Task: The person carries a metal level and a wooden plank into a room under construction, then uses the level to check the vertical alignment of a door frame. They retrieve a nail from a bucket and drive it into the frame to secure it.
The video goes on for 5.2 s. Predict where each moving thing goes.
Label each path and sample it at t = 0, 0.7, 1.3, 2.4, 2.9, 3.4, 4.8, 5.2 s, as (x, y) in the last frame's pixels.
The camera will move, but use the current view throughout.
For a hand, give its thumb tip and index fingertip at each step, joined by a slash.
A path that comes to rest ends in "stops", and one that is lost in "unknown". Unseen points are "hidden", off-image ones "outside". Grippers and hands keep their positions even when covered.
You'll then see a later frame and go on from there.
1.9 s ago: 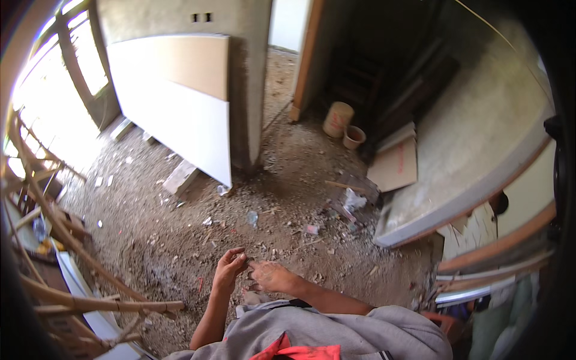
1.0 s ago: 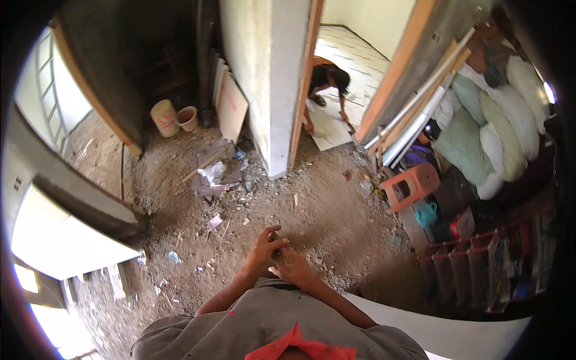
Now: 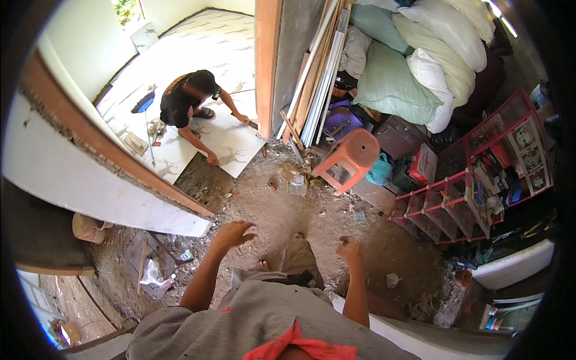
left hand: (256, 237)/(253, 226) (250, 220)/(251, 224) (230, 189)/(232, 194) (264, 216)/(265, 222) (285, 259)/(289, 260) (303, 316)/(305, 312) outside outside
right hand: (340, 246)/(343, 238) (329, 175)/(333, 171) (337, 102)/(341, 98) (342, 45)/(350, 43) (300, 158)/(301, 161) (254, 197)/(252, 193) outside/(174, 354) outside

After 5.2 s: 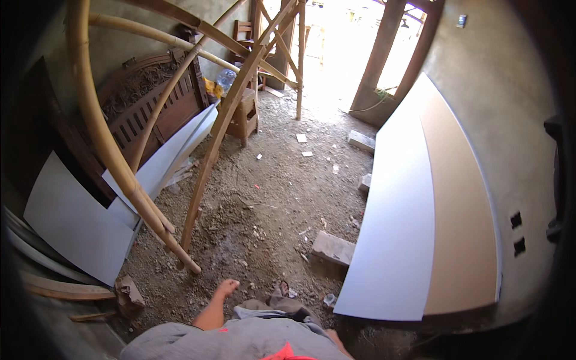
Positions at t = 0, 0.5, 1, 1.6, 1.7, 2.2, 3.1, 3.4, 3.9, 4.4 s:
left hand: (238, 282)/(237, 285) (244, 253)/(245, 259) (284, 154)/(279, 154) (309, 138)/(307, 144) (310, 139)/(306, 142) (316, 92)/(312, 95) (309, 86)/(309, 89) (298, 84)/(295, 84) (280, 70)/(280, 77) (279, 67)/(280, 73)
right hand: (318, 331)/(321, 330) (333, 203)/(332, 205) (347, 197)/(347, 201) (367, 138)/(366, 140) (363, 121)/(363, 123) (360, 123)/(361, 125) (335, 72)/(335, 74) (314, 70)/(314, 73) (285, 56)/(285, 62) (254, 47)/(252, 49)

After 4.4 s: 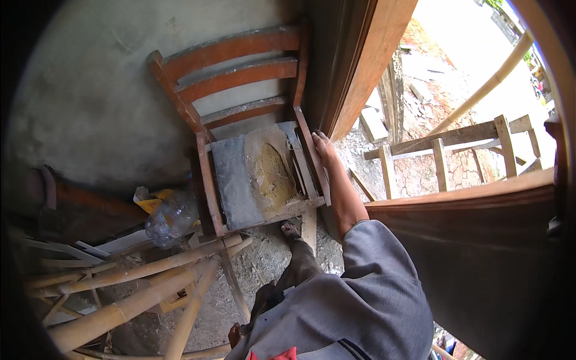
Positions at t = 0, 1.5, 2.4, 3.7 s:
long metal level: hidden (326, 155) (354, 295) (437, 352)
left hand: (240, 319)/(242, 318) (225, 304)/(226, 304) (297, 290)/(294, 269) (409, 356)/(412, 350)
right hand: (314, 131)/(313, 129) (333, 159)/(335, 145) (393, 334)/(404, 330) (444, 354)/(444, 349)

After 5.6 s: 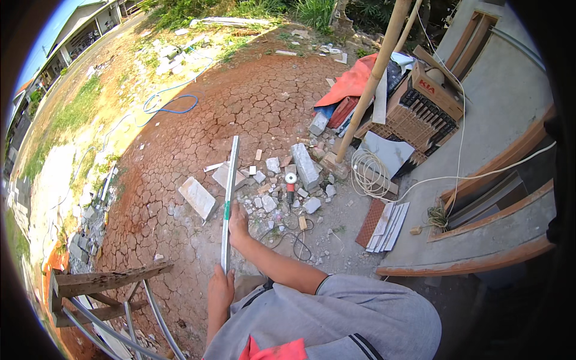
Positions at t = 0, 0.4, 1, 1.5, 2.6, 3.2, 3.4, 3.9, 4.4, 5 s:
long metal level: (229, 207) (312, 212) (373, 316) (418, 355) (469, 338) (485, 335) (489, 334) (499, 327) (507, 329) hidden
left hand: (233, 272)/(225, 271) (270, 262)/(262, 259) (324, 313)/(318, 305) (399, 347)/(400, 338) (469, 327)/(470, 323) (487, 325)/(487, 322) (492, 322)/(492, 320) (504, 321)/(503, 319) (507, 318)/(504, 320) (524, 307)/(524, 307)
right hand: (236, 201)/(228, 210) (335, 207)/(321, 208) (401, 333)/(399, 322) outside (468, 353)/(465, 350) (483, 348)/(482, 345) (486, 347)/(485, 345) (491, 352)/(490, 351) unknown

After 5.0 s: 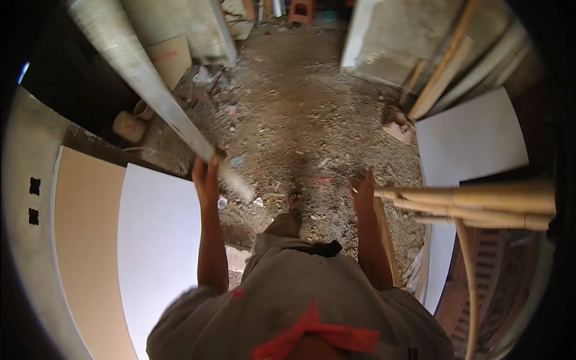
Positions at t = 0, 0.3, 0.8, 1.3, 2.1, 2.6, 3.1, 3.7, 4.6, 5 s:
long metal level: (171, 112) (199, 60) (285, 7) (309, 77) (316, 32) (322, 30) (316, 54) (286, 76) (247, 53) (264, 31)
wide pale wooden plank: (447, 76) (447, 76) (447, 76) (447, 76) (451, 71) (455, 77) (479, 83) (433, 29) (337, 14) (339, 16)
left hand: (217, 160)/(216, 156) (251, 63)/(246, 55) (310, 44)/(307, 41) (304, 94)/(303, 95) (352, 67)/(350, 67) (349, 66)/(347, 66) (326, 75)/(324, 74) (303, 96)/(301, 95) (266, 62)/(265, 63) (268, 42)/(268, 42)
right hand: (371, 169)/(365, 170) (398, 103)/(406, 101) (380, 57)/(388, 52) (396, 115)/(396, 120) (455, 55)/(468, 62) (465, 64)/(467, 68) (484, 70)/(485, 71) (434, 2)/(431, 6) outside/(335, 1) outside/(338, 2)

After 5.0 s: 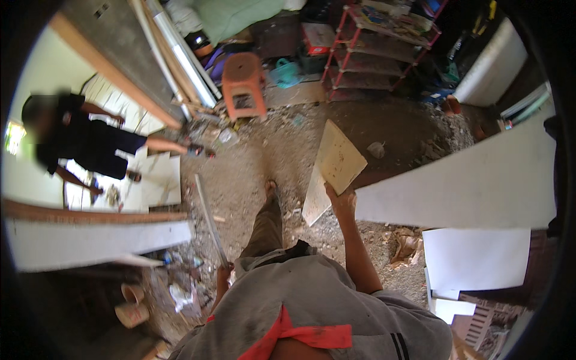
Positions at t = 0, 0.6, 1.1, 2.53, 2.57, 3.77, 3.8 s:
long metal level: (213, 232) (287, 106) (366, 88) (466, 92) (468, 92) (487, 114) (486, 115)
wide pale wooden plank: (331, 169) (408, 113) (416, 115) (492, 134) (493, 135) (517, 163) (515, 168)
left hand: (234, 265)/(233, 262) (262, 128)/(262, 127) (334, 97)/(332, 96) (455, 88)/(452, 88) (456, 89)/(453, 88) (482, 108)/(479, 107) (481, 108)/(478, 108)
right hand: (327, 183)/(336, 178) (390, 129)/(396, 123) (405, 123)/(411, 124) (482, 129)/(484, 136) (483, 129)/(484, 137) (512, 158)/(513, 163) (511, 162)/(511, 166)

